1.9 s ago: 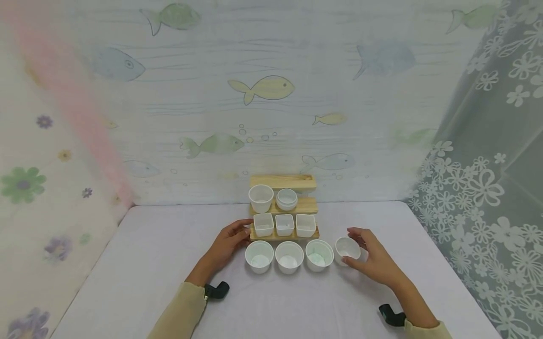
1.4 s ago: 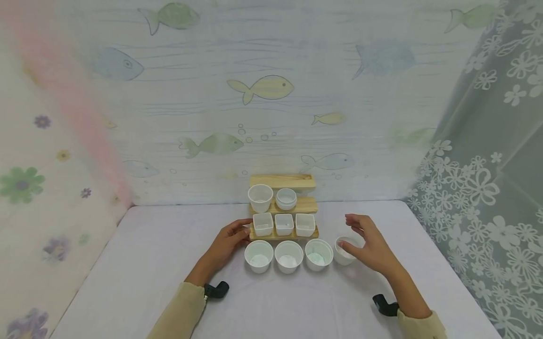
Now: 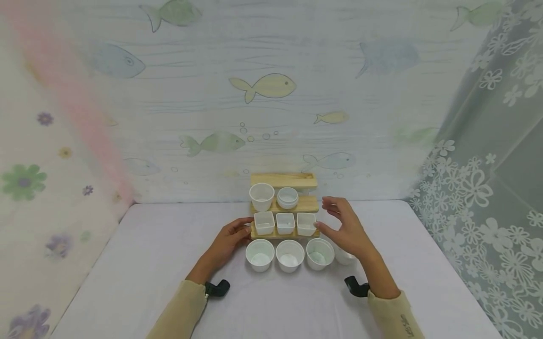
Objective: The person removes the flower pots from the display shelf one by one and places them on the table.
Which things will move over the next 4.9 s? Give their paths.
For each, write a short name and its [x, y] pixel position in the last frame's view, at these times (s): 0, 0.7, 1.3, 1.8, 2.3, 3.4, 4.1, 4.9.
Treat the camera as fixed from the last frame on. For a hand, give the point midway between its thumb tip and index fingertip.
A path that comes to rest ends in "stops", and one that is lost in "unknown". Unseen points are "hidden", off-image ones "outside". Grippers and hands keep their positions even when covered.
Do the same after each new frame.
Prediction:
small round white ribbed pot: [288, 198] [288, 198] [288, 198] [288, 198] [288, 198] [282, 188] [282, 185] [283, 180]
left hand: [250, 224] [250, 224] [250, 224] [250, 223] [249, 221] [248, 211] [248, 206] [248, 199]
right hand: [317, 212] [307, 204] [297, 198] [291, 195] [286, 193] [282, 189] [282, 186] [282, 180]

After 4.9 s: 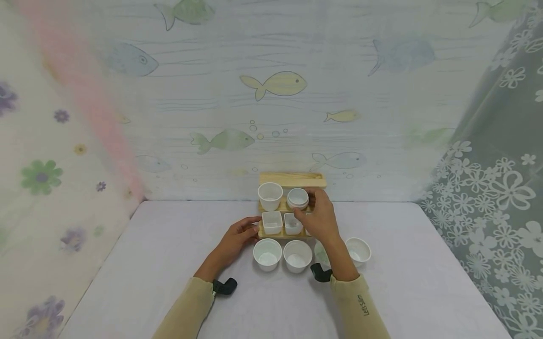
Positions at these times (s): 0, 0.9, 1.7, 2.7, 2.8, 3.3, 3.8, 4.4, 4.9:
small round white ribbed pot: [298, 199] [301, 196] [310, 203] [321, 217] [322, 218] [329, 224] [343, 232] [361, 243] [374, 248]
left hand: [258, 224] [258, 223] [259, 228] [259, 233] [259, 233] [259, 232] [260, 235] [263, 244] [264, 250]
right hand: [297, 200] [301, 197] [307, 205] [317, 216] [318, 218] [326, 223] [338, 231] [357, 241] [368, 247]

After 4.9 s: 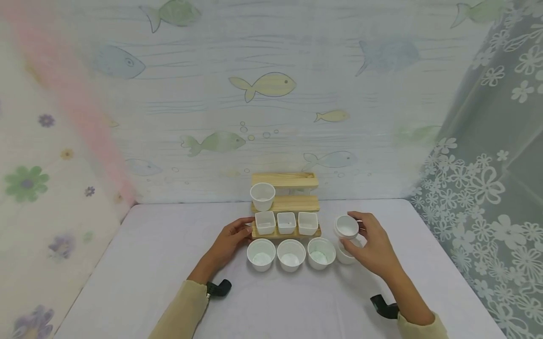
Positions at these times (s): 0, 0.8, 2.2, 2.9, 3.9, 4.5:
small round white ribbed pot: [345, 227] [359, 232] [377, 237] [376, 243] stops
left hand: [252, 224] [254, 235] [257, 242] stops
right hand: [342, 227] [363, 236] [384, 243] [381, 249] stops

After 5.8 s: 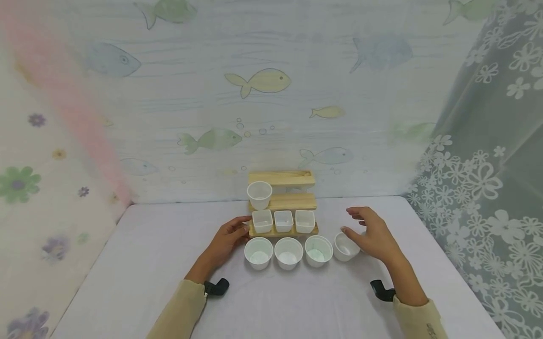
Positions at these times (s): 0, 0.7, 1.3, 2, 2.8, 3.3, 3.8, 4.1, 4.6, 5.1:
left hand: [249, 223] [247, 205] [247, 199] stops
right hand: [343, 220] [321, 201] [310, 192] [300, 187] [290, 182] [284, 179] [275, 176] [271, 175] [265, 174] [258, 171]

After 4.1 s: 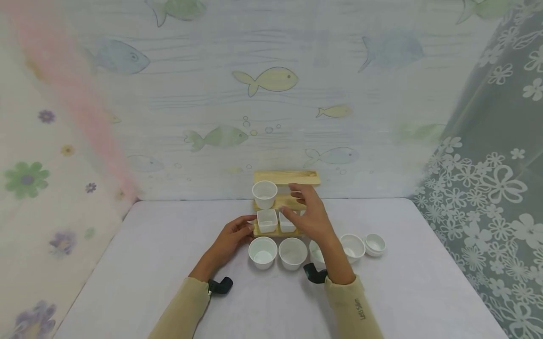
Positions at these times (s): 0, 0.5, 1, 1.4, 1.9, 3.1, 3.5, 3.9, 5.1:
round white plastic pot: [265, 193] [265, 193] [265, 193] [265, 193] [264, 193] [265, 191] [267, 193] [274, 200] [293, 209]
right hand: [282, 196] [275, 195] [266, 192] [262, 193] [263, 191] [263, 191] [264, 192] [270, 198] [287, 208]

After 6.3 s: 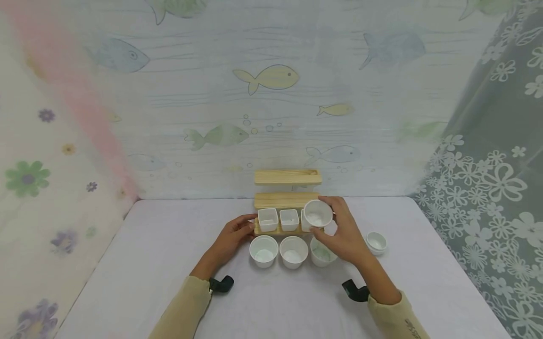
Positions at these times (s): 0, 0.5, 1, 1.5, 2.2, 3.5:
round white plastic pot: [317, 215] [335, 220] [359, 228] [378, 233] [395, 233] [420, 235]
left hand: [254, 221] [255, 227] [258, 237] [261, 245] stops
right hand: [312, 213] [329, 219] [353, 227] [371, 232] [388, 230] [413, 232]

